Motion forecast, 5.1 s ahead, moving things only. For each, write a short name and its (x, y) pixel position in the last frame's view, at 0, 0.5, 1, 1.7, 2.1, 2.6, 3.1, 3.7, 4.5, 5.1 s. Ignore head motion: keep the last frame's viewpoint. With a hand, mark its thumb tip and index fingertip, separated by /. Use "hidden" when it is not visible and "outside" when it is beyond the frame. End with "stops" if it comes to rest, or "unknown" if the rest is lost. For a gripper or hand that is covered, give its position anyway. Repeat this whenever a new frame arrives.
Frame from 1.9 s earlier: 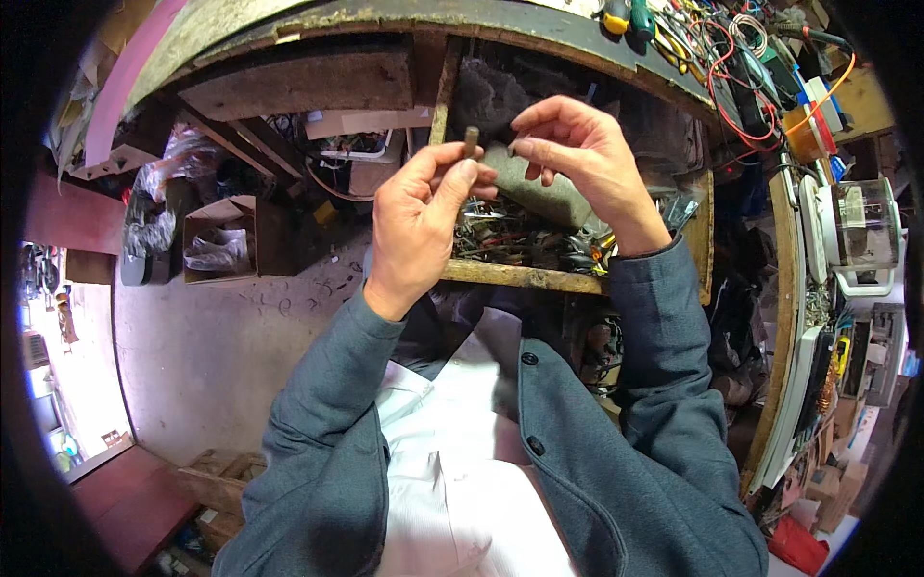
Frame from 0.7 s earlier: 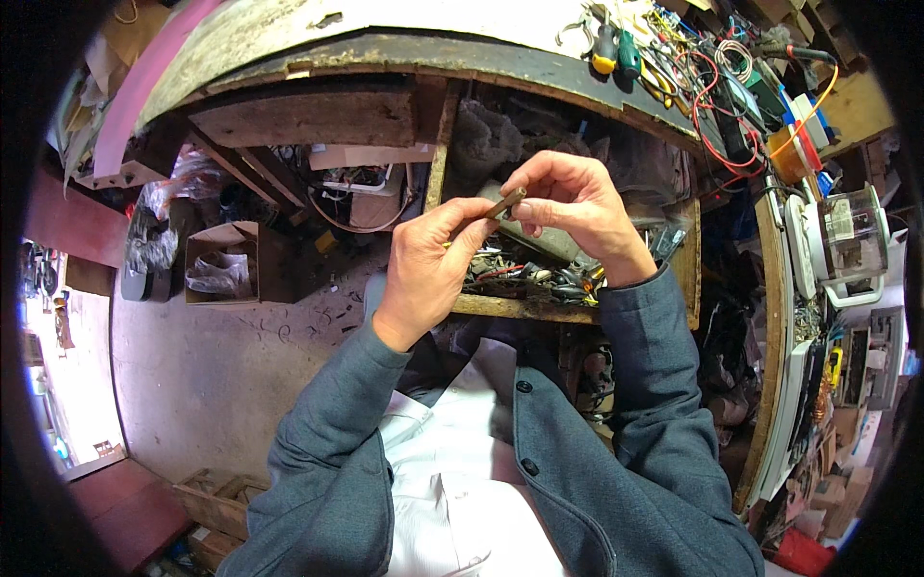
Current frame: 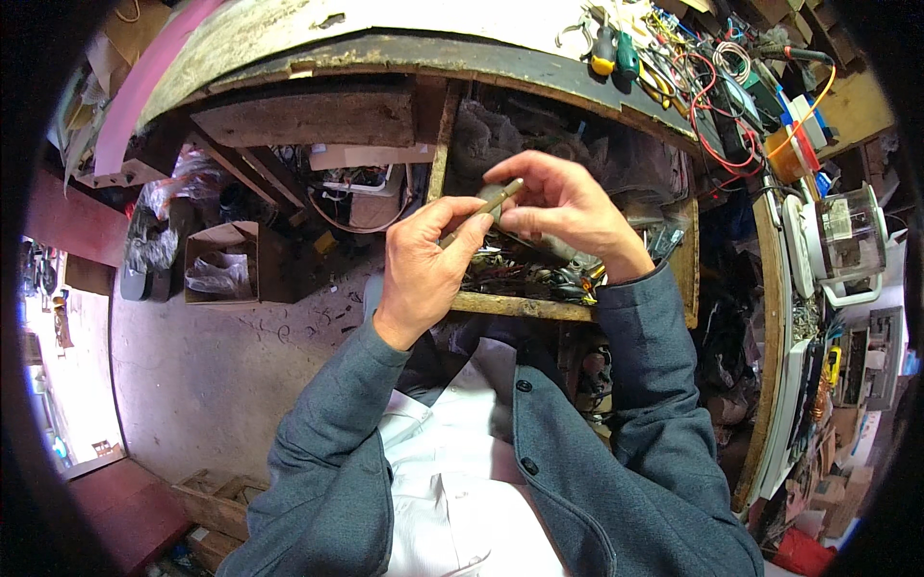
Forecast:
short brass rod: (484, 211) (478, 220) (488, 190) (486, 200) (483, 218) (484, 217) (491, 207) (493, 201) (483, 191) (485, 193)
left hand: (483, 222)/(482, 206) (484, 226)/(483, 216) (454, 203)/(451, 182) (459, 207)/(459, 189) (487, 232)/(481, 216) (488, 229)/(484, 215) (478, 220)/(471, 203) (472, 215)/(465, 190) (449, 195)/(453, 177) (445, 193)/(454, 182)
right hand: (504, 218)/(493, 188) (508, 201)/(503, 200) (513, 199)/(512, 180) (508, 206)/(510, 205) (482, 257)/(491, 238) (487, 249)/(487, 237) (506, 206)/(505, 204) (503, 196)/(507, 199) (490, 206)/(495, 198) (493, 208)/(504, 195)

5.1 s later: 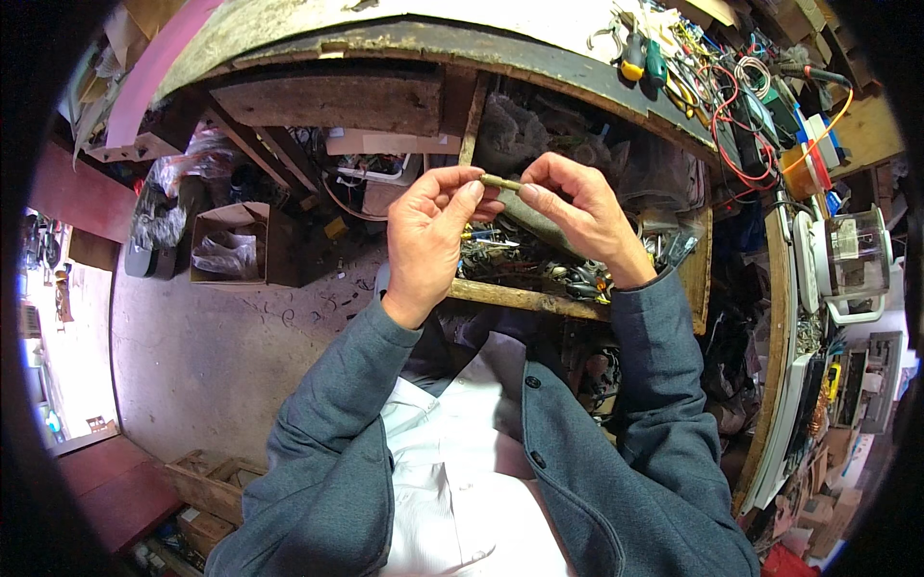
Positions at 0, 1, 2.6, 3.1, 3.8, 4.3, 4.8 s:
right hand: (519, 202)/(529, 190) (518, 196)/(523, 189) (521, 194)/(528, 192) (519, 203)/(526, 199) (517, 203)/(525, 201) (512, 211)/(519, 195) (507, 219)/(507, 205)

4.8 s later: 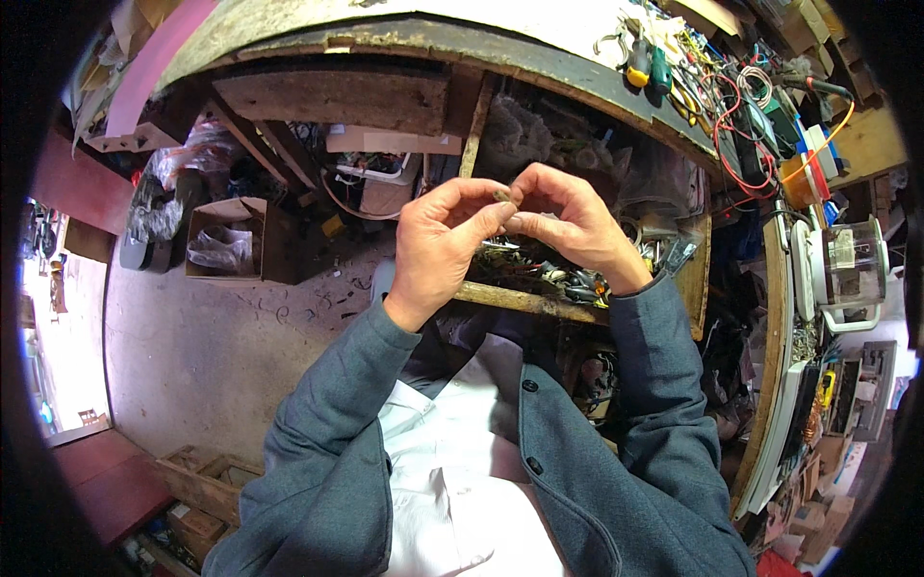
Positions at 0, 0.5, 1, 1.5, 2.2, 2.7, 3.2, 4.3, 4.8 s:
short brass rod: (505, 198) (510, 202) (509, 205) (511, 204) (508, 200) (509, 199) (533, 188) (526, 196) (508, 212)
left hand: (506, 208)/(506, 193) (506, 216)/(506, 201) (512, 216)/(511, 206) (510, 216)/(509, 200) (509, 210)/(504, 199) (509, 210)/(506, 190) (523, 211)/(524, 208) (528, 217)/(516, 218) (526, 216)/(511, 211)
right hand: (507, 221)/(508, 206) (500, 232)/(498, 216) (500, 236)/(502, 219) (503, 231)/(501, 220) (509, 223)/(514, 212) (514, 217)/(511, 209) (541, 185)/(531, 179) stops

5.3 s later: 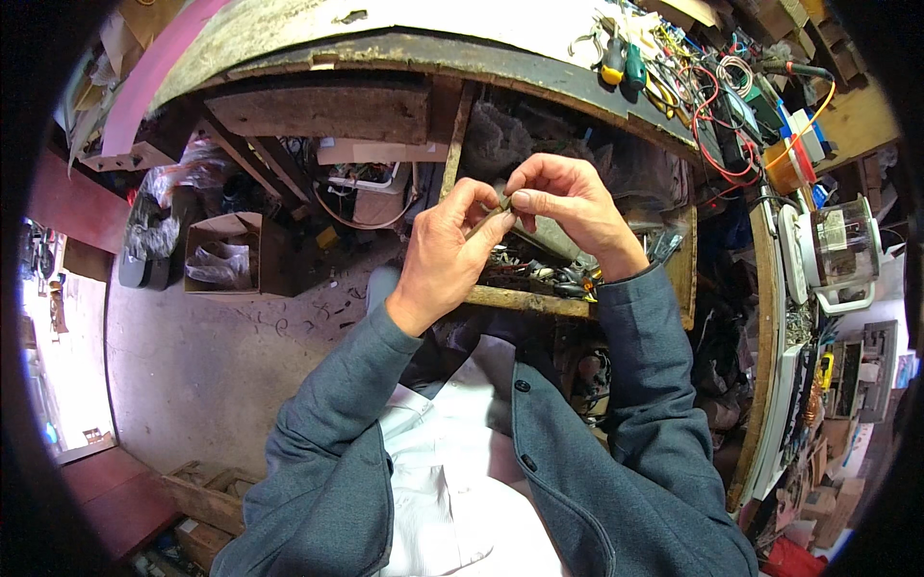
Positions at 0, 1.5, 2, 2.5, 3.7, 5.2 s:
short brass rod: (491, 215) (501, 203) (519, 203) (510, 195) (527, 185) (503, 188)
left hand: (504, 209)/(499, 215) (504, 206)/(497, 213) (512, 213)/(507, 211) (510, 206)/(510, 202) (500, 219)/(498, 207) (476, 202)/(472, 181)
right hand: (517, 198)/(511, 193) (519, 200)/(520, 194) (535, 192)/(532, 181) (517, 219)/(502, 197) (531, 196)/(516, 180) (528, 194)/(528, 180)

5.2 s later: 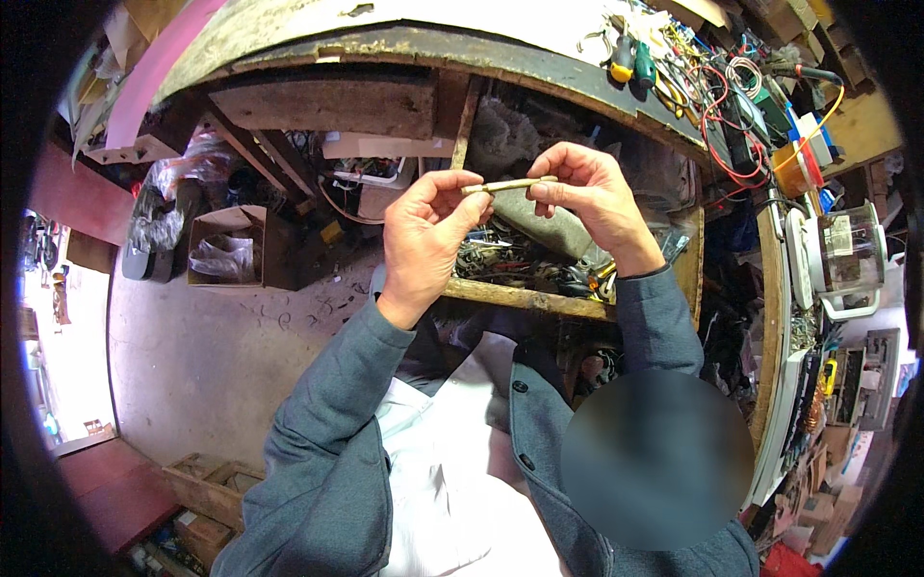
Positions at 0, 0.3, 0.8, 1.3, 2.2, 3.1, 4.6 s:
short brass rod: (510, 185) (508, 187) (502, 194) (497, 203) (494, 187) (531, 182) (549, 168)
left hand: (482, 198)/(479, 177) (486, 201)/(480, 178) (490, 203)/(486, 183) (493, 210)/(492, 193) (478, 192)/(478, 177) (502, 213)/(502, 202) (501, 211)/(503, 201)
right hand: (535, 191)/(535, 177) (532, 190)/(533, 183) (525, 178)/(534, 213) (514, 199)/(513, 213) (518, 195)/(513, 195) (530, 195)/(529, 178) (549, 174)/(541, 165)

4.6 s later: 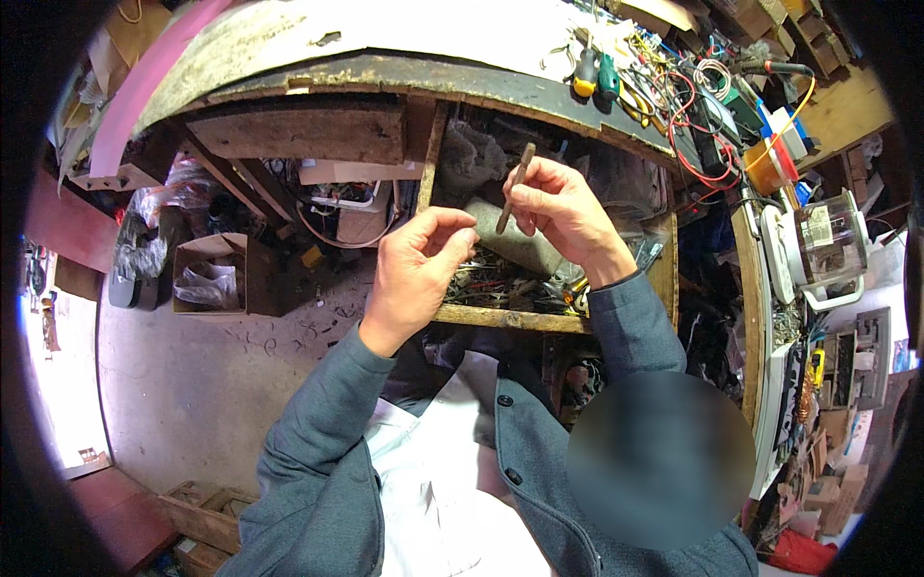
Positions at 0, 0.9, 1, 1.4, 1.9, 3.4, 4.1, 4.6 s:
short brass rod: (515, 188) (500, 213) (500, 209) (478, 219) (474, 228) (492, 201) (468, 205) (458, 211)
left hand: (469, 234)/(472, 223) (485, 249)/(484, 235) (486, 250)/(483, 240) (464, 229)/(461, 220) (472, 238)/(472, 225) (454, 223)/(455, 211) (429, 214)/(423, 191) (424, 211)/(424, 191)
right hand: (515, 194)/(508, 185) (510, 210)/(495, 200) (506, 212)/(493, 202) (494, 223)/(491, 213) (488, 238)/(483, 230) (495, 216)/(500, 202) (467, 216)/(474, 199) (457, 221)/(466, 207)

